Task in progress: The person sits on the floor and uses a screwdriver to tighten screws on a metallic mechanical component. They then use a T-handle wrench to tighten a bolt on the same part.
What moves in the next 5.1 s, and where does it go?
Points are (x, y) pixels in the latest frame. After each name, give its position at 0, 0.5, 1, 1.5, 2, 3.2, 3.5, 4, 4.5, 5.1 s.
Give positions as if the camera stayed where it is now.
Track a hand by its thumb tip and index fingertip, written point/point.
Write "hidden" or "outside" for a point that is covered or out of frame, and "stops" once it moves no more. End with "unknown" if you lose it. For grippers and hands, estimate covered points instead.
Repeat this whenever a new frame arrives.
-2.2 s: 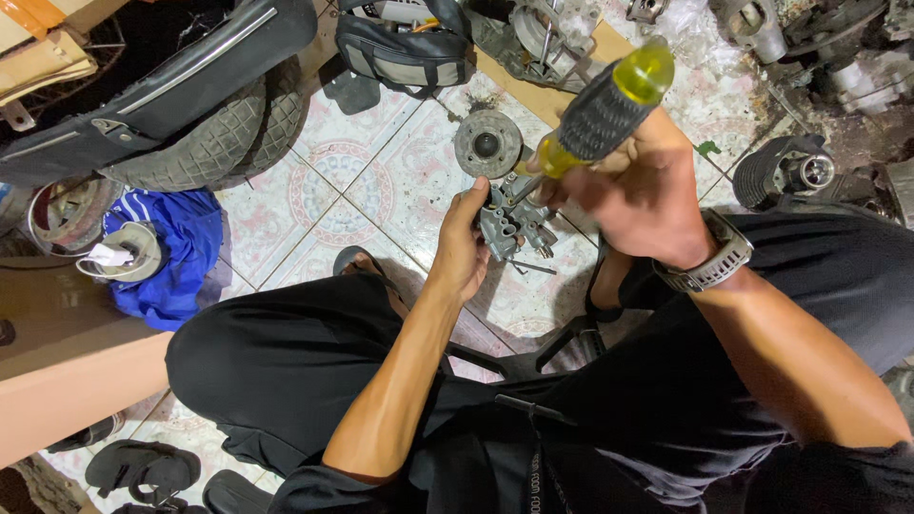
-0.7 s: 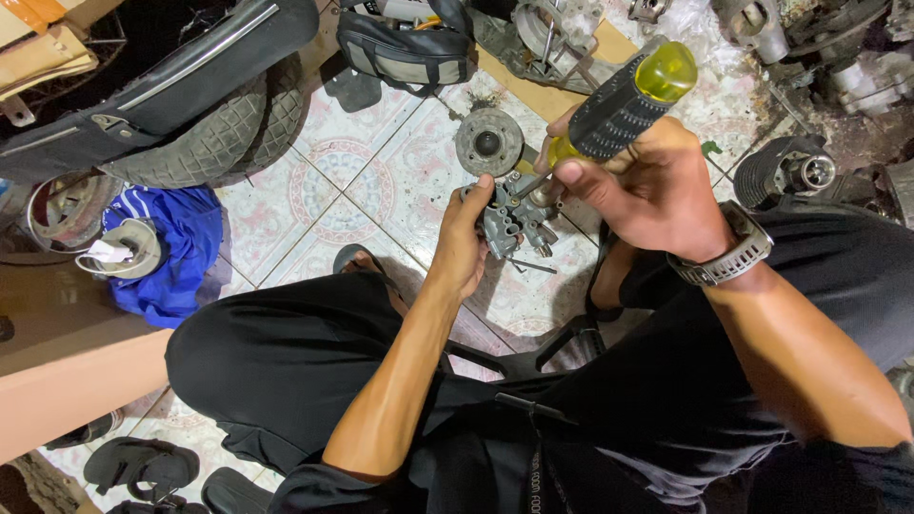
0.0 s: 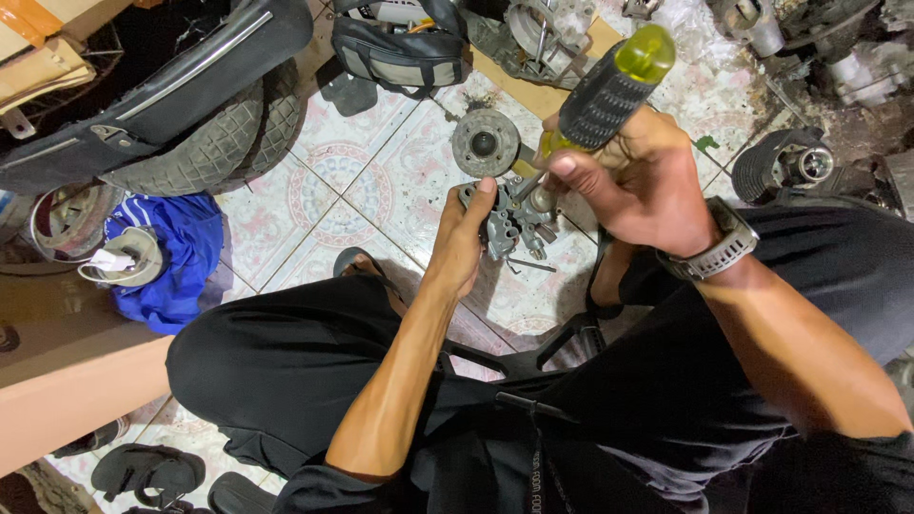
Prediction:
yellow and black screwdriver: (588, 117) (596, 125) (600, 126) (602, 127) (602, 128) (671, 65) (567, 124) (533, 140) (572, 117) (552, 118)
gray metal carburetor body: (513, 218) (510, 219) (509, 218) (509, 219) (510, 220) (488, 195) (488, 182) (477, 175) (522, 161) (445, 170)
left hand: (488, 181)/(488, 175) (484, 176)/(495, 185) (481, 174)/(493, 183) (482, 176)/(494, 178) (481, 175)/(490, 181) (458, 172)/(430, 177) (449, 162)/(452, 172) (448, 152)/(443, 146) (470, 148)/(489, 132) (405, 158)/(414, 167)
right hand: (554, 167)/(552, 128) (560, 173)/(552, 137) (561, 173)/(556, 136) (561, 172)/(558, 137) (563, 174)/(558, 141) (630, 99)/(630, 70) (541, 154)/(534, 128) (498, 168)/(515, 129) (558, 138)/(569, 108) (533, 133)/(542, 115)

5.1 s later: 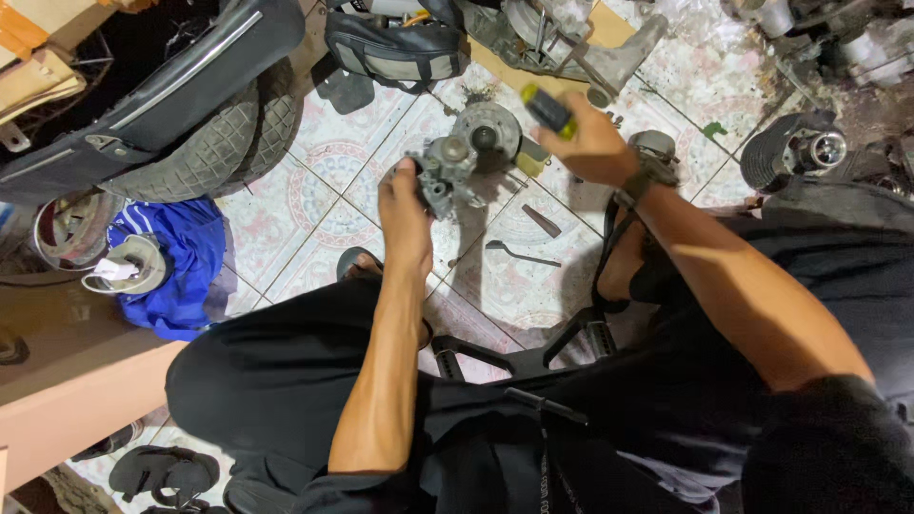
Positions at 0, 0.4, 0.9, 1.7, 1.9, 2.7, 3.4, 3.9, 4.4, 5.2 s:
yellow and black screwdriver: (554, 116) (537, 183) (534, 191) (545, 112) (589, 141) (588, 203) (562, 203) (564, 204) (562, 190) (562, 179)
gray metal carburetor body: (446, 174) (426, 196) (415, 201) (419, 197) (423, 196) (429, 200) (437, 197) (439, 197) (446, 201) (452, 205)
thin metal pin with spring: hidden hidden hidden hidden (518, 150) (485, 205) (481, 200) (491, 198) stops
left hand: (404, 164)/(414, 172) (386, 184)/(396, 183) (378, 191)/(393, 190) (376, 178)/(403, 164) (377, 179)/(408, 163) (387, 185)/(414, 157) (415, 191)/(417, 165) (429, 197)/(415, 170) (435, 196)/(417, 172) (446, 199)/(427, 173)
right hand: (535, 132)/(544, 112) (523, 194)/(532, 182) (520, 197)/(529, 189) (511, 143)/(510, 120) (538, 164)/(530, 144) (544, 231)/(525, 192) (535, 221)/(518, 192) (543, 219)/(516, 189) (529, 208)/(510, 177) (513, 201)/(547, 212)

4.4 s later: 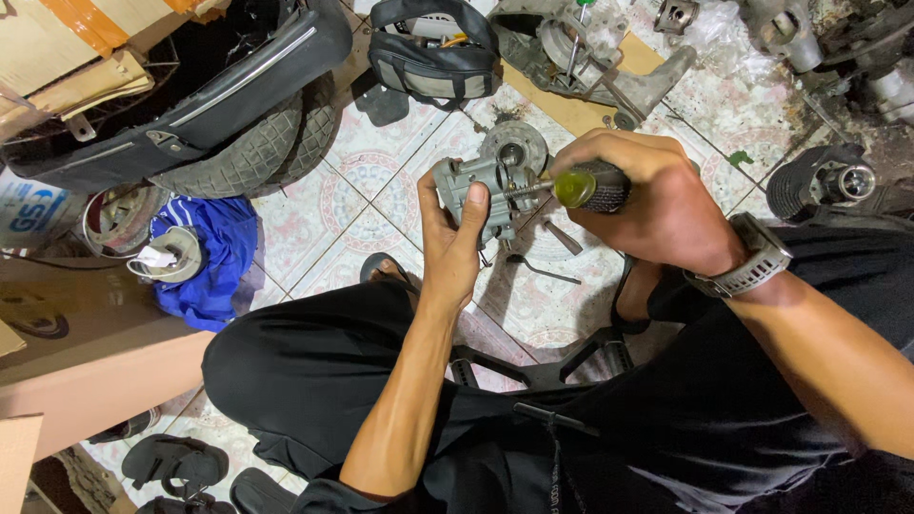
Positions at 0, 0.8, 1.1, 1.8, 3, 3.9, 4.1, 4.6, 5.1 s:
yellow and black screwdriver: (600, 187) (601, 177) (599, 178) (645, 138) (683, 100) (634, 141) (614, 154) stops
gray metal carburetor body: (484, 197) (489, 201) (491, 200) (517, 218) (528, 228) (536, 240) (538, 250) (543, 257) (550, 260)
left hand: (476, 190)/(458, 169) (486, 193)/(467, 171) (485, 190)/(472, 173) (491, 198)/(494, 191) (501, 195)/(533, 195) (511, 207)/(534, 217) (515, 213)/(549, 221) (519, 225)/(552, 230) (526, 229)/(553, 236)
right hand: (566, 204)/(552, 171) (551, 196)/(584, 208) (556, 190)/(573, 185) (580, 155)/(609, 165) (638, 151)/(668, 77) (604, 194)/(592, 154) (586, 226)/(562, 166) (579, 219)/(576, 208) (584, 210)/(572, 219)

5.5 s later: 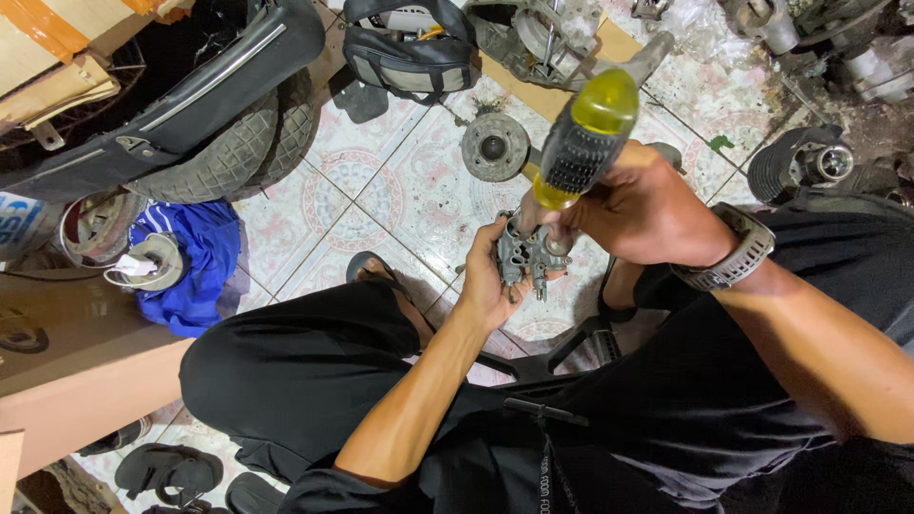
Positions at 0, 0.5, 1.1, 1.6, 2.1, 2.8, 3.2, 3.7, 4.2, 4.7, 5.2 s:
yellow and black screwdriver: (574, 160) (579, 163) (574, 169) (587, 169) (626, 150) (601, 136) (597, 149) (596, 152) (602, 148) (606, 158) (614, 159)
left hand: (505, 220)/(535, 222) (501, 217)/(529, 220) (502, 214)/(526, 221) (499, 216)/(524, 221) (491, 213)/(518, 218) (501, 213)/(529, 216) (500, 215)/(526, 218) (498, 214)/(525, 217) (494, 212)/(522, 213) (496, 213)/(522, 214) (488, 214)/(513, 215)
right hand: (540, 215)/(535, 210) (545, 210)/(537, 211) (543, 217)/(537, 209) (549, 208)/(544, 200) (556, 192)/(548, 193) (547, 199)/(537, 200) (537, 202)/(540, 198) (538, 200)/(544, 195) (525, 205)/(536, 197) (540, 203)/(536, 195) (537, 204)/(538, 195)

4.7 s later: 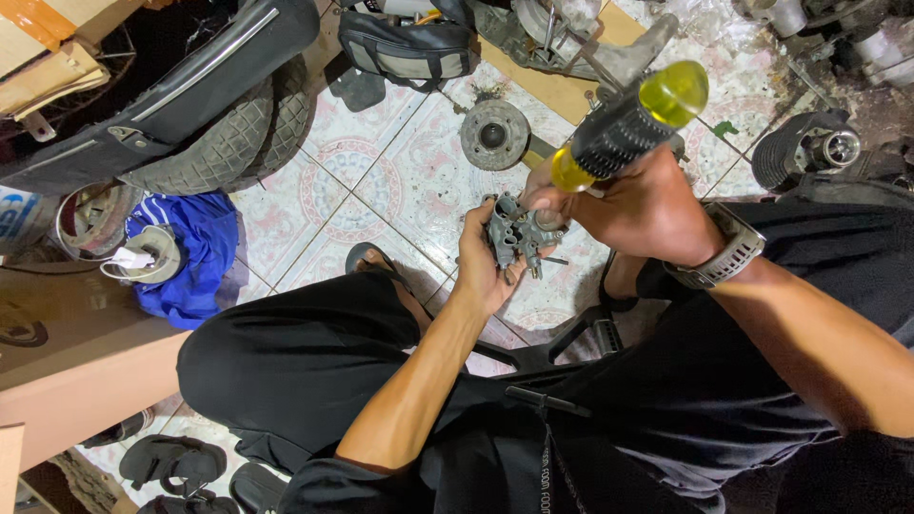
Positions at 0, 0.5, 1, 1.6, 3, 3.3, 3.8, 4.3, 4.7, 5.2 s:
yellow and black screwdriver: (608, 143) (617, 144) (615, 137) (621, 139) (619, 114) (624, 108) (609, 90) (603, 106) (624, 95) (540, 94)
gray metal carburetor body: (521, 234) (520, 232) (522, 232) (519, 229) (522, 230) (527, 228) (531, 230) (531, 229) (526, 224) (497, 194)
left hand: (496, 202)/(522, 203) (487, 203)/(513, 204) (491, 202)/(516, 205) (493, 197)/(516, 203) (494, 197)/(518, 203) (497, 187)/(531, 195) (512, 191)/(530, 203) (508, 191)/(528, 200) (500, 188)/(518, 196) (490, 196)/(477, 180)
right hand: (540, 190)/(536, 182) (537, 191)/(539, 182) (529, 189)/(529, 192) (533, 190)/(539, 186) (543, 192)/(539, 187) (527, 175)/(543, 181) (541, 173)/(533, 173) (523, 177)/(529, 170) (527, 176)/(536, 174) (543, 164)/(538, 159)

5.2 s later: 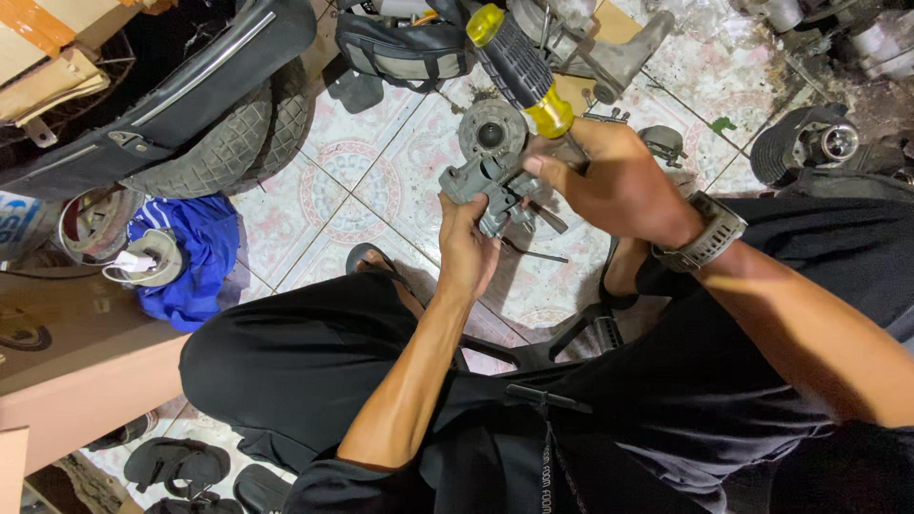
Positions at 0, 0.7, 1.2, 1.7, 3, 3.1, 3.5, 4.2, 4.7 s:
yellow and black screwdriver: (531, 91) (519, 118) (528, 92) (553, 62) (542, 133) (523, 138) (538, 152) (541, 139) (541, 131)
gray metal carburetor body: (491, 191) (491, 182) (488, 185) (502, 190) (508, 233) (512, 239) (516, 241) (512, 232) (514, 232)
left hand: (484, 194)/(472, 178) (486, 191)/(466, 171) (484, 188)/(465, 168) (493, 193)/(484, 173) (500, 226)/(506, 222) (504, 228)/(512, 223) (501, 228)/(515, 217) (499, 222)/(511, 212) (499, 220)/(514, 212)
right hand: (535, 161)/(531, 156) (538, 160)/(555, 169) (530, 165)/(527, 166) (555, 128)/(531, 137) (515, 186)/(511, 175) (514, 188)/(505, 179) (520, 192)/(514, 195) (519, 188)/(510, 180) (525, 192)/(519, 175)

